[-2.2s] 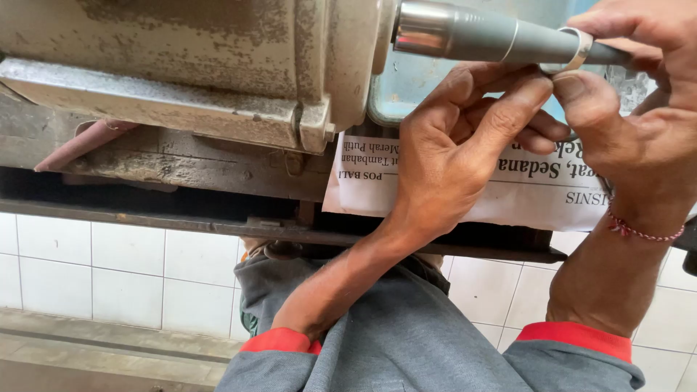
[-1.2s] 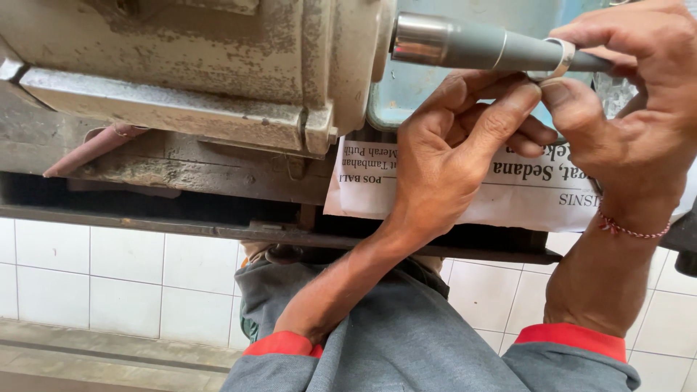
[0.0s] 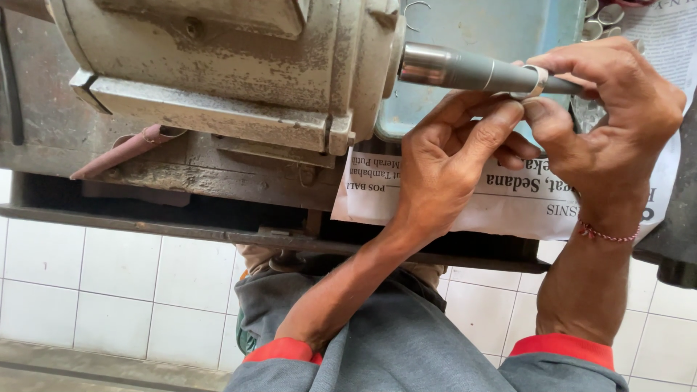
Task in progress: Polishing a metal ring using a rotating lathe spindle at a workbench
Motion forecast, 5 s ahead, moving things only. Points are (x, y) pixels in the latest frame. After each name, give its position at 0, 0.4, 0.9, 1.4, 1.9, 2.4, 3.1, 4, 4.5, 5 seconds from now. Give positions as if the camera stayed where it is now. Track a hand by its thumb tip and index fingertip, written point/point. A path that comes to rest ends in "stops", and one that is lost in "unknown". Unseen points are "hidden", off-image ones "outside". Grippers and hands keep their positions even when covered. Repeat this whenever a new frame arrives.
silver metal ring: (535, 82) (534, 81) (533, 79) (534, 77) (535, 78) (537, 78) (534, 80) (535, 81) (564, 82) (566, 109)
left hand: (513, 110)/(523, 89) (513, 109)/(521, 91) (512, 109)/(520, 91) (515, 104)/(526, 80) (517, 105)/(526, 92) (515, 109)/(524, 91) (507, 112)/(517, 100) (508, 113)/(515, 100) (538, 121)/(547, 104) (547, 137)/(553, 103)
right hand: (540, 95)/(542, 70) (537, 88)/(541, 69) (537, 86)/(539, 68) (540, 92)/(548, 64) (543, 86)/(547, 61) (545, 88)/(541, 67) (536, 84)/(535, 68) (536, 86)/(540, 67) (572, 95)/(569, 73) (581, 123)/(588, 85)

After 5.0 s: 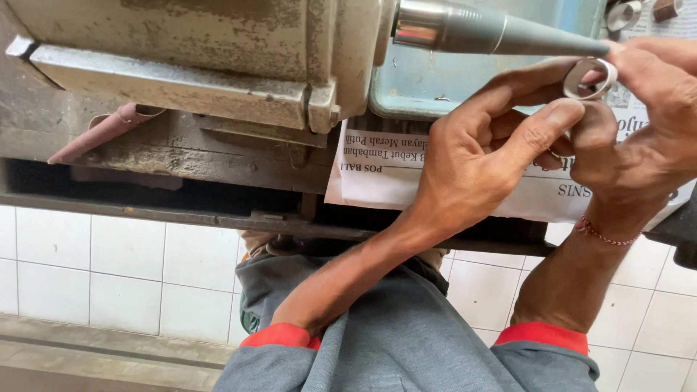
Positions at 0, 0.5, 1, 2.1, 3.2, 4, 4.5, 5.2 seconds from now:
silver metal ring: (589, 79) (594, 109) (601, 102) (584, 104) (574, 90) (590, 51) (602, 55) (567, 45)
left hand: (567, 112)/(574, 72) (569, 133)/(581, 86) (546, 123)/(576, 99) (551, 125)/(565, 80) (553, 97)/(564, 66) (569, 86)/(579, 55) (570, 90)/(584, 68) (534, 81)/(543, 67)
right hand: (606, 96)/(617, 50) (610, 113)/(628, 87) (595, 106)/(625, 90) (587, 109)/(623, 86) (575, 99)/(608, 75) (609, 68)/(615, 38) (609, 62)/(624, 40) (572, 57)/(585, 29)

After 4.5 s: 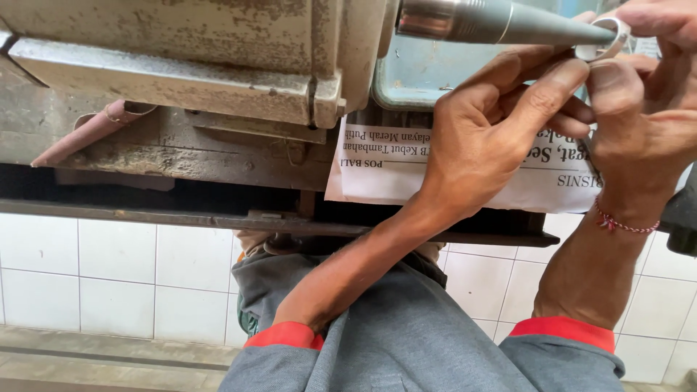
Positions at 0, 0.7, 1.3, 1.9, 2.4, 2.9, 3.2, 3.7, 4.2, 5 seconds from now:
silver metal ring: (603, 39) (568, 29) (564, 30) (559, 31) stops
left hand: (573, 75)/(586, 52) (536, 67)/(545, 53) (533, 67)/(542, 48) (530, 67)/(541, 49) (524, 66)/(532, 60) (521, 65)/(528, 63) (523, 65)/(530, 64) (524, 67)/(534, 62) (526, 66)/(530, 60) (520, 64)/(529, 63)
right hand: (610, 47)/(625, 24) (571, 42)/(584, 13) (566, 43)/(587, 11) (565, 41)/(581, 9) (560, 38)/(571, 10) (556, 39)/(574, 13) (561, 42)/(575, 10) (558, 47)/(588, 13) (562, 46)/(602, 11) (563, 47)/(590, 13)

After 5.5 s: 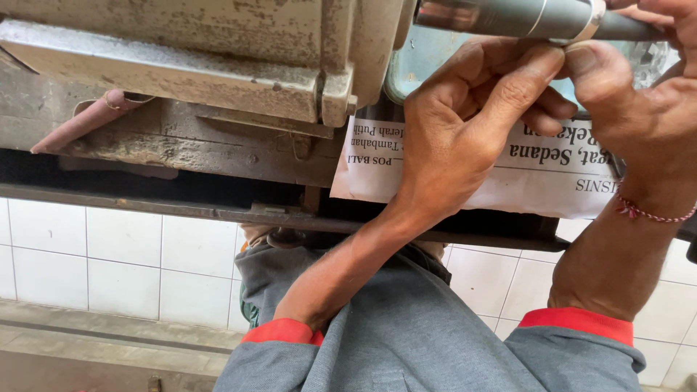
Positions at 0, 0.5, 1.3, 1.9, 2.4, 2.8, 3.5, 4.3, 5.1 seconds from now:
right hand: (590, 40)/(625, 7) (588, 38)/(614, 6) (599, 35)/(618, 7) (594, 35)/(616, 7) (591, 38)/(601, 5) (592, 33)/(614, 12) (587, 47)/(611, 8) (589, 40)/(615, 12) (597, 36)/(619, 49)

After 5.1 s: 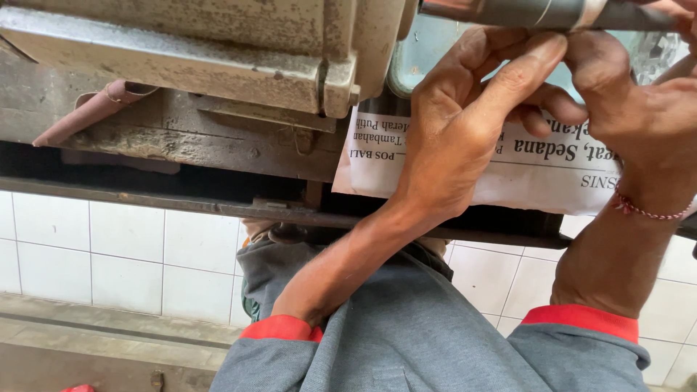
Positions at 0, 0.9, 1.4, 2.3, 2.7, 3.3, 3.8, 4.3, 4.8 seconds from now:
silver metal ring: (588, 14) (593, 20) (594, 21) (594, 22) (593, 23) (593, 23) (593, 22) (605, 24) (606, 25)
left hand: (551, 51)/(556, 40) (539, 85)/(543, 30) (545, 56)/(556, 44) (547, 57)/(548, 40) (551, 59)/(557, 41) (553, 59)/(553, 49) (551, 59)/(549, 54) (564, 65)/(560, 46) (559, 59)/(558, 46)
right hand: (608, 27)/(630, 40) (597, 33)/(623, 15) (601, 27)/(611, 31) (606, 28)/(623, 35) (612, 34)/(623, 37) (603, 39)/(621, 44) (600, 38)/(625, 6) (614, 41)/(644, 8) (605, 36)/(634, 8)

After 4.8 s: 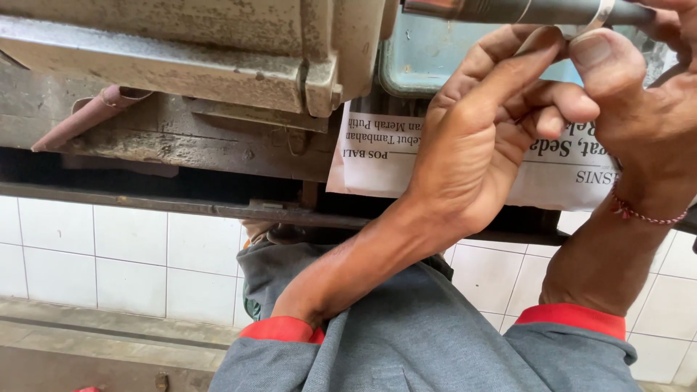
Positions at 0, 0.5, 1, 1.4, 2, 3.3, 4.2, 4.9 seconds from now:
silver metal ring: (597, 17) (594, 16) (592, 17) (590, 16) (582, 15) (647, 69) (637, 81) (601, 81)
left hand: (549, 52)/(548, 39) (547, 46)/(553, 35) (545, 53)/(551, 36) (542, 47)/(547, 39) (536, 51)/(540, 40) (605, 91)/(609, 37) (595, 81)/(612, 29) (576, 103)/(591, 60)
right hand: (598, 28)/(625, 0) (605, 29)/(607, 29) (605, 26)/(601, 38) (603, 24)/(596, 43) (604, 18)/(626, 3) (634, 61)/(646, 58) (627, 82)/(654, 68) (602, 93)/(636, 61)

